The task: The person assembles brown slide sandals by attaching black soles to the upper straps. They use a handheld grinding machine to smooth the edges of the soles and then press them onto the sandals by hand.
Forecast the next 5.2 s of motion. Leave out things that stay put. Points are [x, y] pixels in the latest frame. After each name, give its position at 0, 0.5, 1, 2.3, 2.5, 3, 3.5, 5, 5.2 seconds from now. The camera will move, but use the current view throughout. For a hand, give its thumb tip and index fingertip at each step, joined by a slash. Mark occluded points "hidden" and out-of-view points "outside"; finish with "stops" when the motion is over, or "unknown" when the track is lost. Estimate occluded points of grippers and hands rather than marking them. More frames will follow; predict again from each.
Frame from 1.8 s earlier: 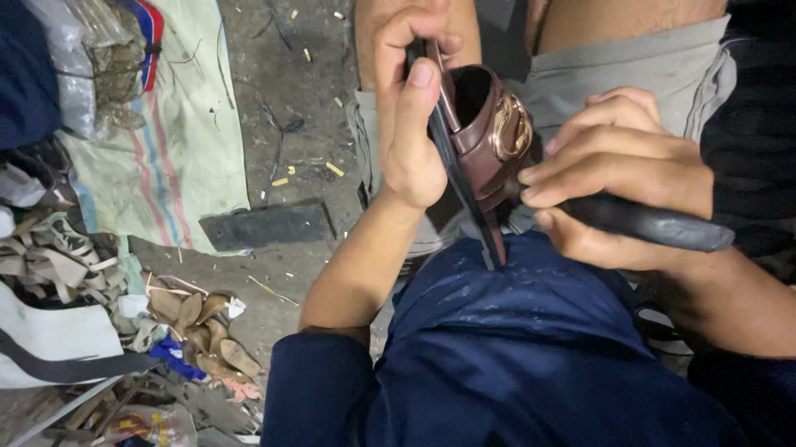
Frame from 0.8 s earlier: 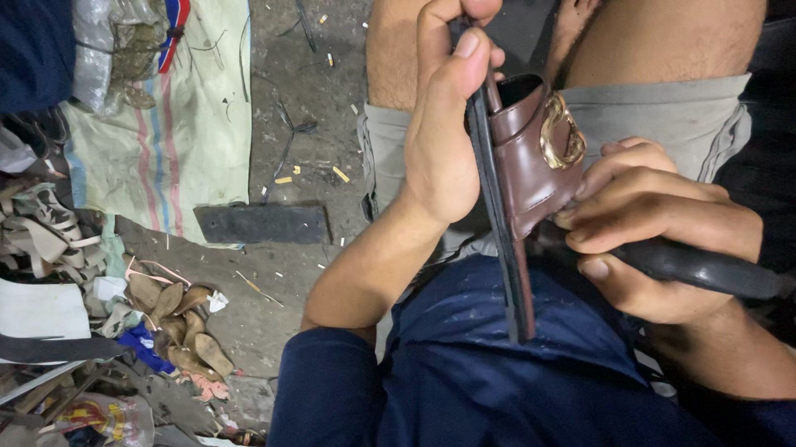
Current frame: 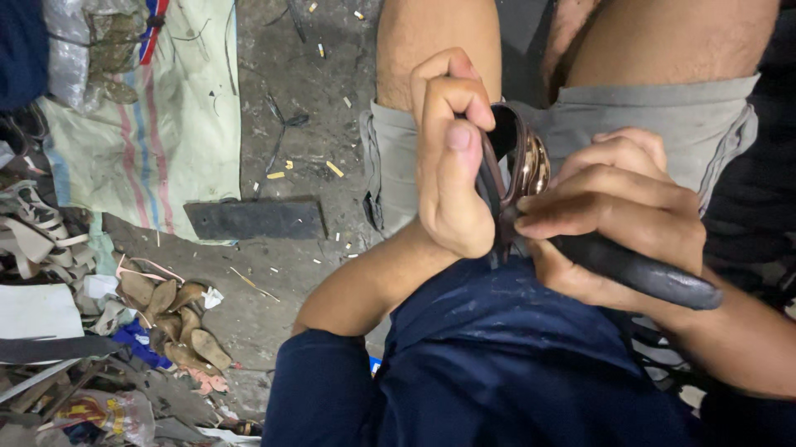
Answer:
brown slide sandal with gold buckle and black sole: [510, 174] [505, 182] [515, 186] [599, 148] [638, 167] [659, 174] [612, 198] [494, 139] [493, 137]
black-handled hand tool: [616, 261] [640, 252] [630, 267] outside [777, 376] outside [732, 385] [592, 275] [585, 260]
left hand: [456, 129]/[485, 124] [454, 111]/[481, 137] [474, 130]/[493, 155] [449, 221]/[502, 54] [453, 288]/[596, 82] [571, 399]/[687, 269] [552, 418]/[633, 280] [481, 155]/[438, 64] [476, 157]/[442, 71]
right hand: [531, 227]/[528, 220] [541, 239]/[548, 225] [520, 244]/[522, 234] [611, 285]/[621, 263] [599, 286]/[618, 272] [643, 315]/[654, 293] [600, 343]/[607, 327] [528, 250]/[531, 239] [517, 240]/[519, 226]

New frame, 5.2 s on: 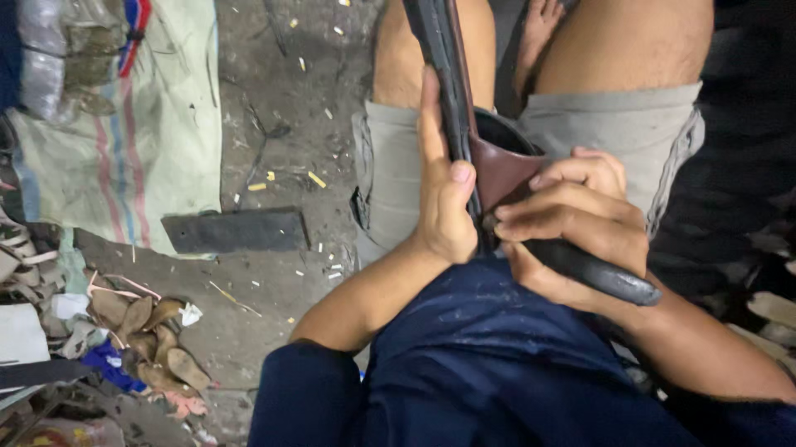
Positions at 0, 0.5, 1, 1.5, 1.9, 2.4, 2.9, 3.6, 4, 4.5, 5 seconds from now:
brown slide sandal with gold buckle and black sole: [479, 143] [465, 191] [459, 169] [459, 178] [457, 174] [459, 178] [585, 222] [596, 107] [673, 18] outside outside
black-handled hand tool: [575, 262] [593, 274] [561, 252] [563, 230] [548, 246] [606, 239] [601, 221] [596, 199] [596, 199] [596, 199] hidden
left hand: [464, 163]/[427, 78] [458, 215]/[401, 117] [452, 150]/[402, 91] [437, 152]/[408, 87] [434, 152]/[408, 87] [400, 120]/[478, 92] [491, 142]/[555, 177] [565, 71]/[557, 38] outside outside outside
right hand: [506, 243]/[508, 230] [527, 290]/[519, 285] [496, 243]/[498, 226] [503, 215]/[505, 206] [486, 206]/[483, 204] [554, 199]/[554, 173] [704, 168]/[708, 123] [711, 95]/[709, 108] [767, 67]/[734, 86] [609, 40]/[597, 54] outside

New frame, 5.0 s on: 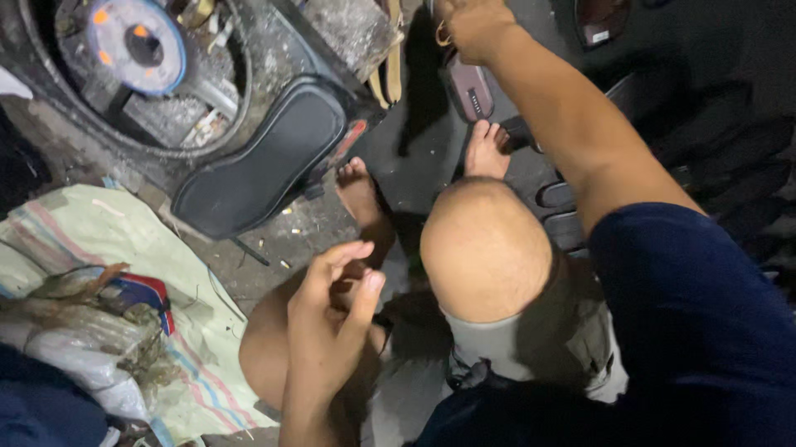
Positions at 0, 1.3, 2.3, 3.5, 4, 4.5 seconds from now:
black rubber sole: [264, 159] [264, 159] [264, 159] [142, 73] [109, 136] outside
left hand: [373, 278]/[360, 248] [368, 284]/[347, 255] [445, 251]/[417, 196] [153, 123]/[59, 82] [121, 170]/[27, 148] outside

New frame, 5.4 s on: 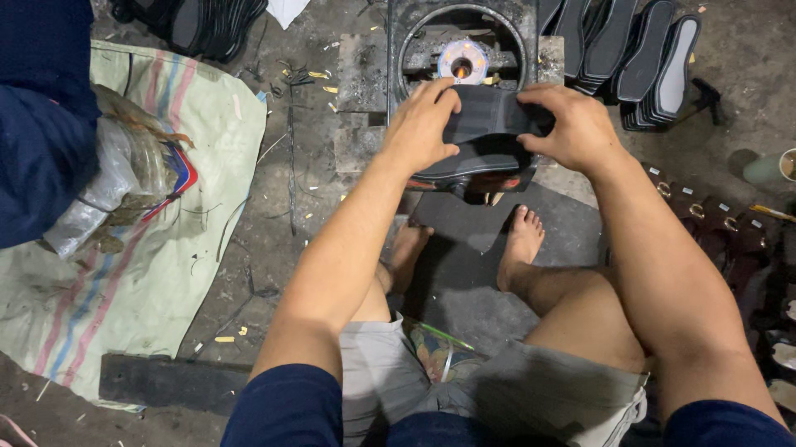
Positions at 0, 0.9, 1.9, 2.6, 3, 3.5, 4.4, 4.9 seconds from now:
black rubber sole: [490, 112] [556, 143] [488, 283] [593, 386] stops
brown sandal upper with insole and gold buckle: hidden hidden hidden [477, 216] [531, 213] [651, 208] [595, 205] [478, 79]
left hand: [456, 153]/[453, 111] [479, 198]/[474, 175] [517, 281]/[502, 261] [520, 302]/[502, 280] [535, 301]/[516, 279] [599, 291]/[575, 221] [609, 243]/[581, 158] [612, 265]/[590, 224]
right hand: [524, 141]/[525, 96] [716, 178]/[724, 184] [497, 237]/[491, 230] [492, 225]/[493, 213] [497, 220]/[498, 215] [648, 221]/[658, 207] [651, 231]/[650, 212] [501, 91]/[503, 77]

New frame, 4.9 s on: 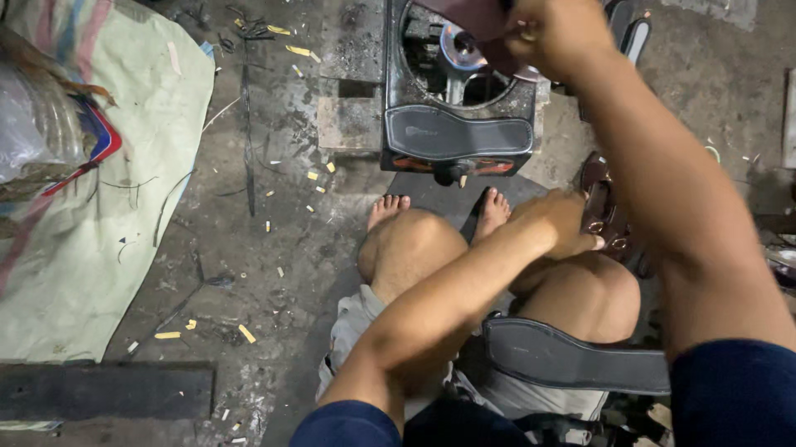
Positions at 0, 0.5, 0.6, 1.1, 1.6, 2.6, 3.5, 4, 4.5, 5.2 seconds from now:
black rubber sole: [582, 360] [582, 360] [582, 360] [582, 360] [582, 360] [582, 360] [590, 367] [587, 371] [551, 365] [534, 362]
brown sandal upper with insole and gold buckle: [488, 25] [453, 31] [446, 33] [531, 65] [628, 240] [560, 355] outside outside [557, 439] outside
left hand: [598, 245]/[578, 202] [605, 240]/[583, 204] [603, 243]/[583, 208] [604, 241]/[584, 204] [582, 231]/[596, 216] [524, 327]/[521, 289] [618, 387]/[630, 324] [667, 375]/[682, 313] [572, 401]/[588, 341] [571, 424]/[585, 353]

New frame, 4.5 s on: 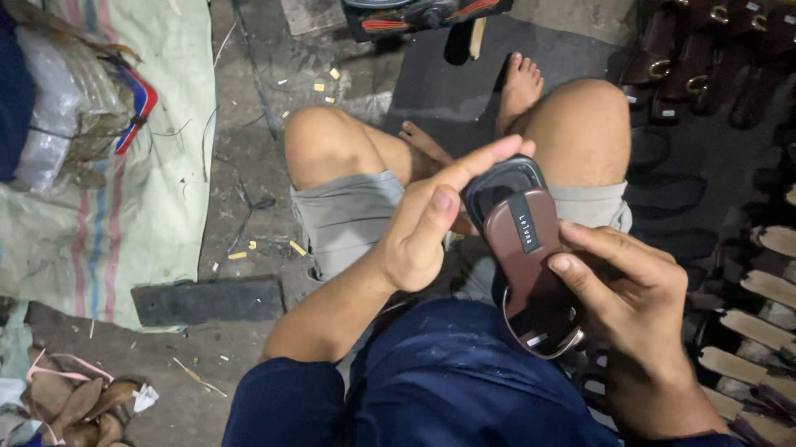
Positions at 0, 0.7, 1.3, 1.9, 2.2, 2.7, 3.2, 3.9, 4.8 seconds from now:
black rubber sole: [507, 199] [510, 211] [511, 230] [501, 234] [486, 167] [527, 201] [519, 224] [524, 202] [524, 231]
brown sandal upper with insole and gold buckle: [535, 271] [523, 264] [531, 264] [524, 262] [514, 204] [572, 224] [551, 240] [551, 249] [536, 262]
left hand: [446, 190]/[504, 147] [433, 205]/[501, 159] [493, 222]/[504, 168] [463, 195]/[472, 151] [392, 156]/[379, 106] [495, 305]/[504, 229] [518, 287]/[524, 279] [509, 269]/[515, 234] [516, 249]/[525, 186]
right hand: [558, 259]/[567, 223] [550, 259]/[556, 221] [545, 259]/[548, 221] [557, 265]/[564, 218] [583, 288]/[578, 251] [622, 179]/[614, 160] [588, 196]/[583, 177] [571, 220]/[583, 189] [587, 226]/[597, 221]

